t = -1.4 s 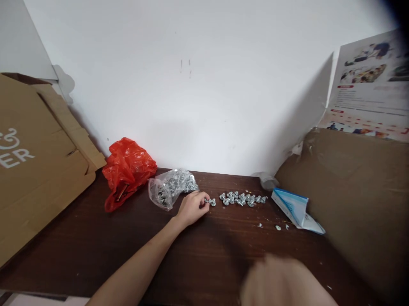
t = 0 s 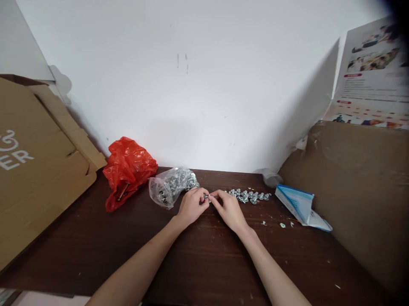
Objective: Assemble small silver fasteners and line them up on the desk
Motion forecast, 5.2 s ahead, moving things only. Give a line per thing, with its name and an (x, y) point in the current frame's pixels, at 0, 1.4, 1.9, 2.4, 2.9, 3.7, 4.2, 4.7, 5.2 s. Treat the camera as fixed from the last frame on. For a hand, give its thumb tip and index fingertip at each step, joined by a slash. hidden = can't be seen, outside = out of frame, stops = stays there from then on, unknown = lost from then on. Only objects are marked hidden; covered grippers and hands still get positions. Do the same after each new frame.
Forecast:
right hand: (211, 196)/(209, 199) (212, 198)/(210, 197) (213, 198)/(209, 196) (212, 198)/(210, 198) (213, 198)/(212, 198) (211, 198)/(214, 207) stops

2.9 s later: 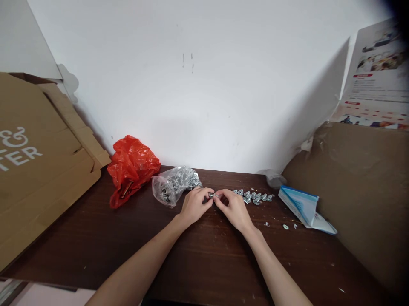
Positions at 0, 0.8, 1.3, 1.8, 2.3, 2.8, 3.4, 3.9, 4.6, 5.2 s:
left hand: (211, 199)/(214, 195) (211, 202)/(213, 204) (211, 201)/(213, 200) (211, 202)/(211, 204) (211, 204)/(211, 203) (211, 202)/(210, 201) (211, 203)/(211, 202) (211, 202)/(212, 201) (215, 203)/(216, 192) (216, 202)/(219, 197)
right hand: (216, 197)/(214, 197) (213, 197)/(216, 206) (213, 198)/(216, 205) (212, 195)/(216, 207) (213, 198)/(215, 205) (213, 199)/(215, 202) (213, 197)/(216, 203) (213, 198)/(214, 202) (217, 193)/(217, 204) (217, 192)/(218, 204)

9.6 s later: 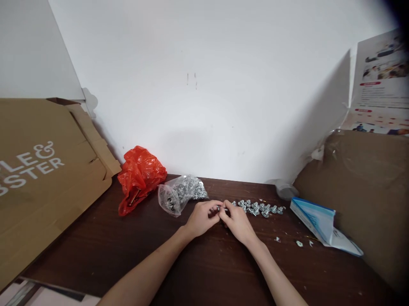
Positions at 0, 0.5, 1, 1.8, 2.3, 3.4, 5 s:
left hand: (219, 214)/(225, 206) (219, 215)/(219, 214) (216, 213)/(217, 211) (218, 209)/(220, 211) (221, 207)/(223, 207) (222, 206)/(224, 202) (210, 206)/(215, 197)
right hand: (221, 208)/(223, 214) (218, 207)/(222, 218) (215, 207)/(221, 218) (222, 200)/(224, 209) (223, 197)/(223, 212) (224, 193)/(223, 210) (229, 203)/(226, 199)

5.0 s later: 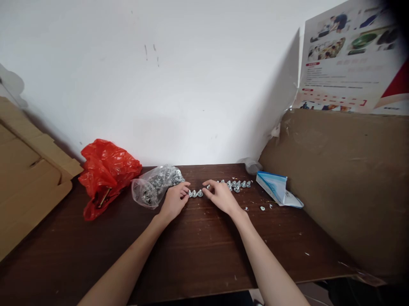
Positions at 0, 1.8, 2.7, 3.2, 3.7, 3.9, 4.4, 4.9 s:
small silver fastener: hidden hidden hidden hidden (138, 192) (133, 191) (156, 184) (181, 186)
left hand: (187, 195)/(192, 185) (146, 198)/(156, 200) (142, 194)/(150, 192) (142, 195)/(145, 196) (140, 191)/(142, 191) (134, 191)/(133, 191) (153, 183)/(150, 179) (176, 199)/(185, 188)
right hand: (204, 189)/(202, 186) (235, 224)/(230, 242) (211, 193)/(213, 193) (212, 193)/(212, 192) (212, 194)/(210, 193) (211, 193)/(211, 194) (200, 193)/(200, 195) (206, 192)/(202, 192)

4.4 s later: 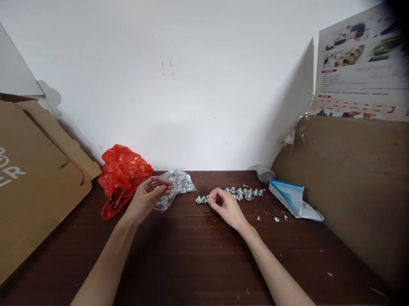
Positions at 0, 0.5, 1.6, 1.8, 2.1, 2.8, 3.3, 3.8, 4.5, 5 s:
small silver fastener: (169, 187) (191, 191) (190, 195) (192, 196) (196, 199) (199, 198) (198, 199) (197, 200) stops
left hand: (166, 186)/(163, 182) (187, 202)/(195, 193) (190, 197)/(194, 189) (194, 198)/(195, 187) (195, 204)/(201, 191) (199, 199)/(199, 194) (202, 202)/(202, 195) (198, 203)/(200, 202) (199, 206)/(200, 208) (198, 206)/(200, 206)
right hand: (210, 199)/(211, 200) (216, 198)/(212, 197) (219, 194)/(214, 191) (214, 194)/(209, 193) (198, 204)/(197, 202) (204, 196)/(203, 195) (201, 198)/(199, 197) (200, 199)/(199, 197) (201, 197)/(204, 211) (200, 201)/(201, 209)

